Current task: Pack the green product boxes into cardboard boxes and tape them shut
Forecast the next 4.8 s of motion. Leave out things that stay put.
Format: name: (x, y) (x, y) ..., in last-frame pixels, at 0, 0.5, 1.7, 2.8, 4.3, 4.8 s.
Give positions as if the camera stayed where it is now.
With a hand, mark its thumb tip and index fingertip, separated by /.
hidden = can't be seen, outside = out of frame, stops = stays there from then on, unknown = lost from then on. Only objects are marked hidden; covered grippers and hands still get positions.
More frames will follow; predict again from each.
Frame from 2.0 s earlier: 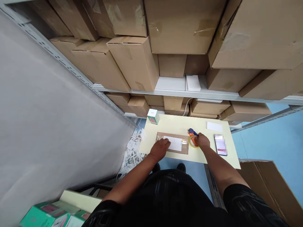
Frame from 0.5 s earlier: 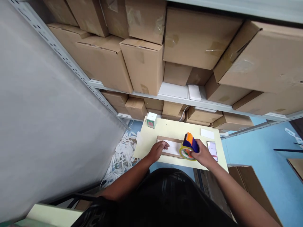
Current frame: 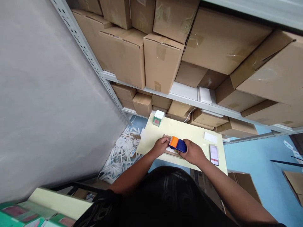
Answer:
small cardboard shipping box: (173, 149) (175, 147) (171, 148) (183, 148) (188, 148) (188, 148)
orange and blue tape dispenser: (178, 145) (186, 146) (173, 144) (192, 149) (201, 155) (205, 165)
left hand: (171, 141)/(169, 145) (167, 140)/(167, 142) (160, 140)/(159, 140) (162, 153)/(163, 143) (175, 153)/(182, 142) (178, 153)/(181, 142)
right hand: (179, 151)/(182, 144) (187, 153)/(190, 147) (176, 150)/(179, 144) (197, 155)/(198, 148) (207, 160)/(207, 154) (206, 158)/(207, 162)

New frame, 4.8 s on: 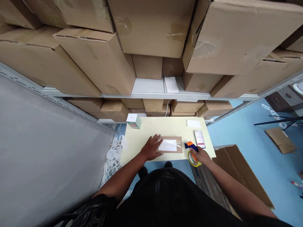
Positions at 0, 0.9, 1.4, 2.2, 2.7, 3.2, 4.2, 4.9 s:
small cardboard shipping box: (169, 144) (166, 143) (161, 143) (162, 145) (163, 146) (161, 153) outside outside
orange and blue tape dispenser: (193, 153) (186, 143) stops
left hand: (161, 152)/(163, 140) (155, 149)/(153, 142) (144, 146)/(146, 147) (146, 146)/(148, 148) (150, 154)/(148, 145) (146, 179)/(144, 167) unknown
right hand: (190, 148)/(194, 151) (179, 146)/(178, 142) (177, 148)/(175, 144) (180, 144)/(178, 140) (177, 148)/(177, 146) (175, 145)/(173, 143) outside outside

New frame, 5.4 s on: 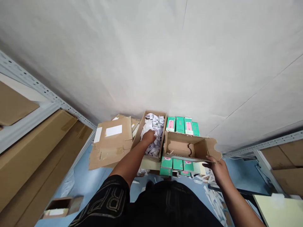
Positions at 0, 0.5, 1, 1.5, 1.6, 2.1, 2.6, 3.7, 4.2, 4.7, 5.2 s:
small cardboard shipping box: (189, 148) (186, 151) (210, 181) outside outside outside outside outside stops
handful of white paper scraps: (149, 132) (156, 133) (209, 179) (241, 207) (269, 226) outside outside outside outside hidden hidden
left hand: (154, 137)/(154, 135) (150, 135)/(155, 131) (196, 185)/(203, 183) outside outside/(302, 214) (295, 217)/(286, 205) outside outside outside outside outside
right hand: (206, 156)/(205, 154) (201, 165)/(202, 165) (227, 194)/(222, 196) outside outside outside outside outside outside outside outside

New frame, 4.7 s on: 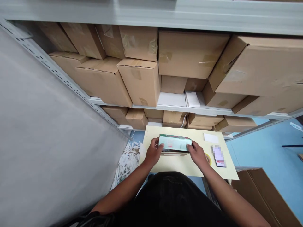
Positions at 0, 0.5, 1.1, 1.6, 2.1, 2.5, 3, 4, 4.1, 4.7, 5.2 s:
small cardboard shipping box: (174, 150) (174, 150) (172, 148) (172, 149) (176, 149) (170, 160) outside outside outside outside hidden
green product box: (175, 144) (173, 146) (172, 150) (172, 150) (174, 151) (167, 161) outside outside outside outside outside
left hand: (162, 144)/(160, 140) (162, 153)/(162, 150) (162, 154)/(161, 153) (163, 155)/(162, 152) (165, 156)/(164, 156) (154, 181)/(155, 172) outside outside unknown
right hand: (188, 144)/(186, 145) (184, 151)/(183, 147) (189, 152)/(190, 152) (187, 150)/(189, 151) (187, 148)/(187, 148) (180, 151)/(179, 148) (150, 196)/(150, 191) outside outside outside outside

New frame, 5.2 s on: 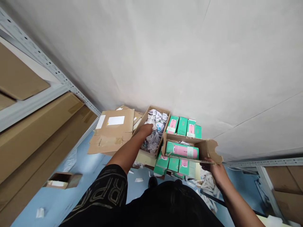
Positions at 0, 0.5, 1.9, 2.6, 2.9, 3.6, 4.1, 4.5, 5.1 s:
small cardboard shipping box: (189, 149) (185, 147) (255, 224) outside outside outside outside outside outside
green product box: (182, 151) (179, 148) outside outside outside outside outside outside hidden
handful of white paper scraps: (151, 126) (145, 116) (261, 221) outside outside outside outside hidden hidden
left hand: (152, 130)/(153, 128) (143, 119)/(147, 113) (246, 201)/(244, 191) outside outside outside outside outside outside
right hand: (205, 158)/(204, 158) (201, 154)/(200, 156) outside outside outside outside outside outside outside

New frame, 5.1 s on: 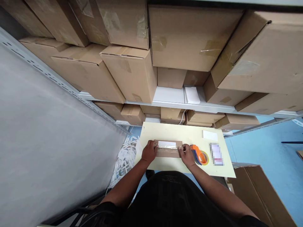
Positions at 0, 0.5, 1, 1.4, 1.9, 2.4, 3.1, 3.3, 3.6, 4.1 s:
orange and blue tape dispenser: (199, 155) (199, 155) (198, 153) (197, 151) (169, 145) (164, 146) (170, 147) stops
left hand: (157, 146)/(156, 144) (157, 147)/(161, 143) (160, 150)/(163, 149) (160, 149)/(162, 146) (155, 140)/(161, 144) (154, 142)/(158, 145) (148, 145)/(150, 149) (152, 145)/(153, 150) (152, 147)/(152, 147) (163, 156)/(159, 142)
right hand: (180, 148)/(182, 148) (180, 147)/(183, 148) (195, 157)/(197, 156) (198, 155)/(200, 151) (168, 145)/(171, 144) (163, 147)/(166, 145) (170, 148)/(173, 145) stops

